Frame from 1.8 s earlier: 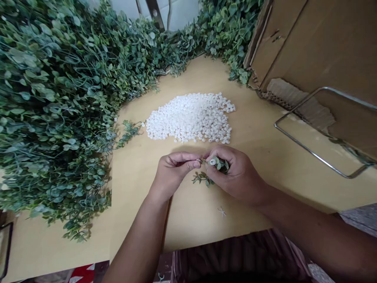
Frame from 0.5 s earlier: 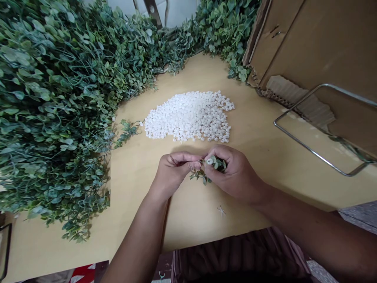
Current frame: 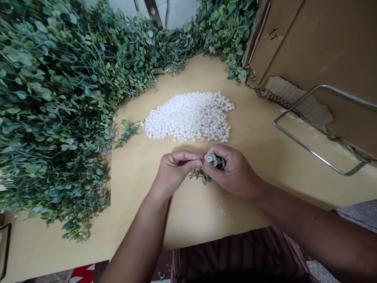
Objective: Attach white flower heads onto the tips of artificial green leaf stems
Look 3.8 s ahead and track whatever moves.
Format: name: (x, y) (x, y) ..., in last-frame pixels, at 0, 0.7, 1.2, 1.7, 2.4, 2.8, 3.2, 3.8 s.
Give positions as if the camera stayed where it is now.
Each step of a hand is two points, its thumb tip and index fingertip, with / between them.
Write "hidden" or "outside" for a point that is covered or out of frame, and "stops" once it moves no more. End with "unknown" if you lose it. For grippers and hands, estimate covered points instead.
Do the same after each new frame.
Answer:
green leaf stem: (210, 167) (210, 166) (210, 166) (214, 163) (219, 159) stops
white flower head: (201, 160) (202, 159) (205, 161) (209, 158) (214, 155) stops
white flower head: hidden hidden hidden (176, 140) (196, 154) (198, 154) stops
left hand: (209, 163)/(201, 159) (196, 164)/(195, 164) (187, 152)/(186, 153) (173, 142)/(175, 140) (202, 156)/(200, 153) (201, 156)/(200, 154) (203, 157)/(200, 154) (205, 156)/(202, 154)
right hand: (204, 162)/(208, 167) (201, 169)/(200, 165) (204, 166)/(201, 168) (204, 162)/(204, 165) (207, 159)/(207, 163) (209, 158)/(209, 162) (209, 158)/(210, 161) (209, 159)/(213, 164)

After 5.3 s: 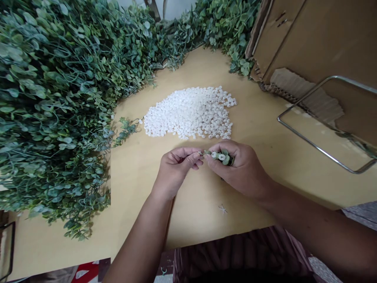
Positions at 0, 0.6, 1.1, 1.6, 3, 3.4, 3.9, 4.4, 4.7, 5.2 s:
green leaf stem: (125, 130) (125, 130) (119, 128) (124, 134) (212, 189) (211, 193) (211, 195) (214, 191) (212, 178) (221, 188)
left hand: (205, 155)/(203, 154) (211, 155)/(206, 156) (130, 143)/(132, 131) (117, 148)/(125, 145) (196, 171)/(200, 172) (196, 173)/(200, 177) (199, 176)/(205, 182) (197, 170)/(202, 173) (194, 170)/(197, 172) (185, 175)/(189, 175)

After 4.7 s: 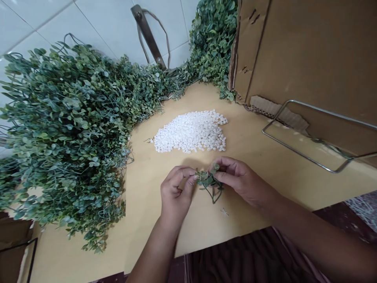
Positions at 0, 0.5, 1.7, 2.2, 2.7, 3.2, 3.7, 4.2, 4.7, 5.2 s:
green leaf stem: (210, 181) (217, 187) (213, 198) (212, 198) (212, 198) (213, 199) (214, 201) stops
left hand: (195, 176)/(198, 177) (189, 183)/(193, 182) (208, 179)/(204, 176) (208, 179)/(202, 177) (208, 181)/(204, 177) (211, 182)/(205, 178) (214, 183)/(209, 180) (212, 183)/(209, 180) (214, 184)/(210, 180) (209, 181)/(208, 177)
right hand: (209, 176)/(211, 174) (221, 160)/(220, 165) (211, 181)/(221, 193) (211, 182)/(214, 193) (211, 184)/(212, 195) (212, 183)/(213, 194) (213, 183)/(211, 194) (212, 184)/(212, 197) (213, 183)/(210, 195) (212, 181)/(210, 193)

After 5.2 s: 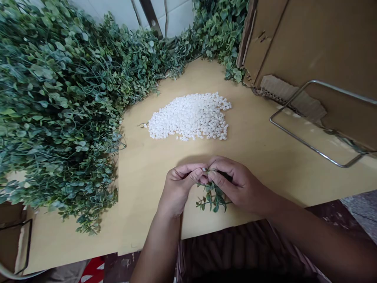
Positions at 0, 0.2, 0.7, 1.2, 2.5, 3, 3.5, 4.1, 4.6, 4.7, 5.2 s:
green leaf stem: (212, 194) (212, 194) (213, 193) (214, 187) (212, 178) (212, 182) (214, 182) stops
white flower head: (204, 169) (204, 170) (206, 167) (214, 157) (219, 166) (217, 172) (216, 174) stops
white flower head: hidden hidden hidden hidden (179, 135) (200, 168) (204, 168) (204, 172) (205, 171) stops
left hand: (207, 172)/(206, 168) (208, 172)/(206, 167) (209, 169)/(208, 164) (201, 181)/(205, 174) (177, 138)/(180, 138) (206, 171)/(202, 165) (209, 170)/(203, 168) (210, 173)/(205, 169) (210, 173)/(204, 168) (211, 173)/(205, 169) (215, 174)/(208, 171)
right hand: (210, 172)/(207, 184) (211, 173)/(210, 184) (210, 170)/(209, 181) (215, 162)/(217, 171) (216, 168)/(212, 172) (212, 173)/(210, 179) (213, 176)/(215, 181) (213, 176)/(217, 183) (213, 177)/(218, 184) (213, 177)/(217, 184) (213, 176)/(211, 184)

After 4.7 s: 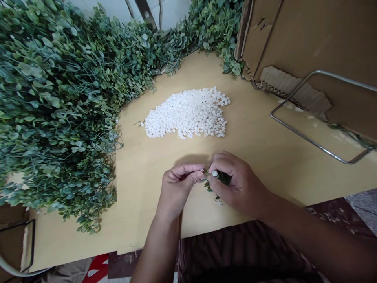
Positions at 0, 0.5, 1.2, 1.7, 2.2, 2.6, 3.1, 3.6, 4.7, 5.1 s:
green leaf stem: (214, 182) (214, 183) (214, 180) (213, 176) (217, 190) (209, 185) (211, 178) (213, 177) (209, 177) (210, 176)
white flower head: (214, 174) (216, 173) (215, 170) (219, 161) hidden hidden hidden hidden hidden hidden
white flower head: (203, 171) (204, 172) (203, 171) (207, 161) hidden hidden hidden hidden hidden hidden
white flower head: hidden hidden hidden hidden hidden hidden hidden (179, 133) (197, 166) (198, 168)
left hand: (208, 172)/(203, 168) (212, 173)/(206, 170) (212, 170)/(207, 169) (198, 171)/(199, 162) (196, 173)/(204, 170) (192, 170)/(198, 172) (188, 152)/(192, 153) (177, 136)/(181, 137) (202, 168)/(198, 159) (202, 169)/(198, 162)
right hand: (210, 176)/(215, 184) (211, 175)/(209, 183) (211, 173)/(212, 182) (210, 164)/(209, 170) (241, 163)/(240, 197) (203, 180)/(203, 172) (210, 168)/(210, 174) (213, 166)/(211, 169) (210, 166)/(210, 173) (209, 167)/(210, 173)

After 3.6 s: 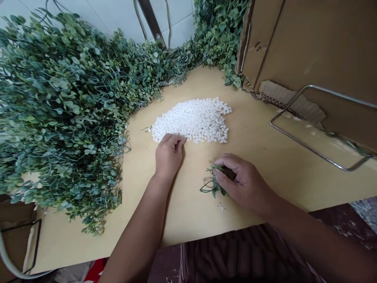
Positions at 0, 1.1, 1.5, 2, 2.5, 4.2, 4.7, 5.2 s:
green leaf stem: hidden hidden hidden hidden hidden hidden (119, 144) (134, 140)
white flower head: (183, 138) (201, 170) (202, 171) (203, 169) (203, 169) hidden hidden hidden
left hand: (181, 141)/(185, 143) (205, 171)/(202, 163) (205, 172)/(202, 166) (208, 172)/(204, 166) (209, 173)/(203, 166) (187, 173)/(194, 173) (123, 151)/(125, 148) (131, 160)/(134, 158)

